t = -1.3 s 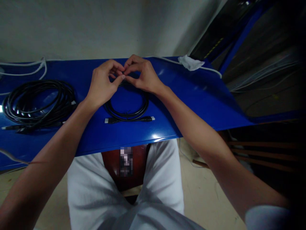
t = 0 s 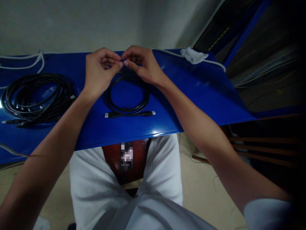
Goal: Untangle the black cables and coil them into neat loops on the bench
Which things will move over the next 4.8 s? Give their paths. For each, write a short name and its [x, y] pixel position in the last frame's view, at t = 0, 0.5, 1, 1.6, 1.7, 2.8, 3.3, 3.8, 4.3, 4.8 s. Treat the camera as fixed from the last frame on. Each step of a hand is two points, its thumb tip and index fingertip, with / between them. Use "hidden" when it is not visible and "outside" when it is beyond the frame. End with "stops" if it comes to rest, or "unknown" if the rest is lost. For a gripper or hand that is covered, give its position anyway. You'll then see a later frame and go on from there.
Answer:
small black twist tie: [122, 61] [123, 61] [125, 63] [126, 76] [126, 75] hidden hidden hidden hidden [125, 72]
left hand: [127, 65]/[120, 60] [128, 63]/[121, 62] [126, 65]/[123, 67] [123, 79]/[124, 77] [122, 78]/[125, 77] [121, 75]/[126, 77] [124, 75]/[128, 71] [125, 70]/[126, 68] [123, 74]/[124, 74] [122, 73]/[124, 73]
right hand: [119, 64]/[122, 61] [119, 63]/[125, 65] [128, 64]/[129, 63] [129, 79]/[128, 73] [129, 79]/[128, 73] [129, 81]/[123, 75] [129, 78]/[128, 77] unknown

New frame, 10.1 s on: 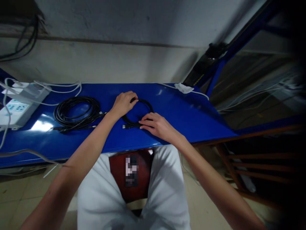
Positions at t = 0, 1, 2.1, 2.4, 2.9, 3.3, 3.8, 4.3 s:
coiled black cable: [137, 114] [79, 113] [151, 110] stops
bundle of black cables: [77, 113] [77, 113] [150, 114] stops
left hand: [137, 100]/[137, 100] [83, 99]/[82, 97] [145, 92]/[146, 91] [119, 82]/[119, 88] [113, 79]/[116, 89] [113, 79]/[114, 88] [112, 80]/[113, 88] [117, 79]/[112, 90]
right hand: [140, 128]/[137, 124] [69, 133]/[76, 123] [156, 114]/[158, 109] [166, 73]/[169, 85] [166, 79]/[173, 90] [166, 80]/[171, 89] [167, 78]/[171, 89] unknown

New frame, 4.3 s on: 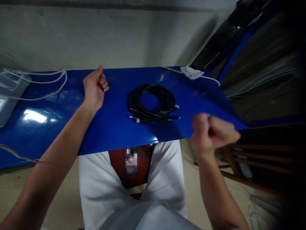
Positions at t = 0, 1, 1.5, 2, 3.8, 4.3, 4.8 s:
left hand: [104, 64]/[102, 78] [108, 63]/[107, 79] [110, 66]/[106, 79] [108, 69]/[107, 80] [157, 112]/[158, 106] [163, 115]/[163, 113] [165, 121]/[159, 113]

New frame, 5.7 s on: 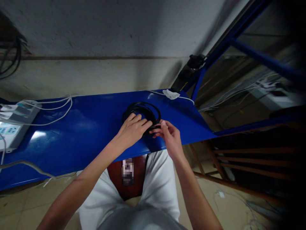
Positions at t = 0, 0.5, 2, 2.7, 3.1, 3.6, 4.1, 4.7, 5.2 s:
coiled black cable: [142, 116] [133, 114] [112, 118] [97, 132] [98, 131] [97, 129] stops
left hand: [147, 125]/[148, 126] [137, 128]/[140, 126] [121, 136]/[118, 132] [106, 151]/[100, 137] [76, 150]/[77, 143] [71, 152]/[75, 146] [61, 139]/[68, 134] [99, 106]/[102, 106] [113, 113]/[116, 108]
right hand: [160, 120]/[157, 121] [164, 116]/[152, 112] [122, 117]/[127, 118] [111, 121]/[112, 118] [94, 120]/[92, 112] [97, 114]/[94, 111] [102, 113]/[101, 113] [108, 101]/[111, 102] [141, 125]/[137, 117]

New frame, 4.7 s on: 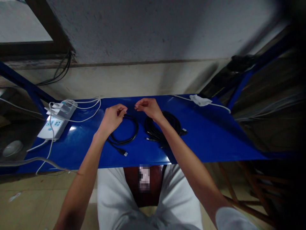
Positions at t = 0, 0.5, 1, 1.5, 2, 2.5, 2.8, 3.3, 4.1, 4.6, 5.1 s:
coiled black cable: hidden [163, 126] [163, 126] [164, 126] [170, 128] [177, 125] [177, 120] [171, 123] [173, 122] [183, 120] [188, 120]
left hand: [126, 109]/[128, 109] [138, 117]/[141, 112] [130, 120]/[133, 114] [129, 121]/[131, 115] [158, 132]/[161, 127] [159, 127]/[160, 119] [160, 111]/[160, 114] [163, 114]/[161, 111] [167, 108]/[165, 111] [159, 107]/[158, 110] [165, 113]/[164, 104]
right hand: [134, 105]/[136, 105] [167, 132]/[163, 123] [172, 137]/[167, 134] [174, 144]/[170, 135] [178, 139]/[174, 136] [188, 130]/[184, 130] [187, 129]/[183, 130] [180, 122]/[183, 111] [193, 111]/[185, 106] [227, 109]/[212, 104] [226, 104]/[211, 106]

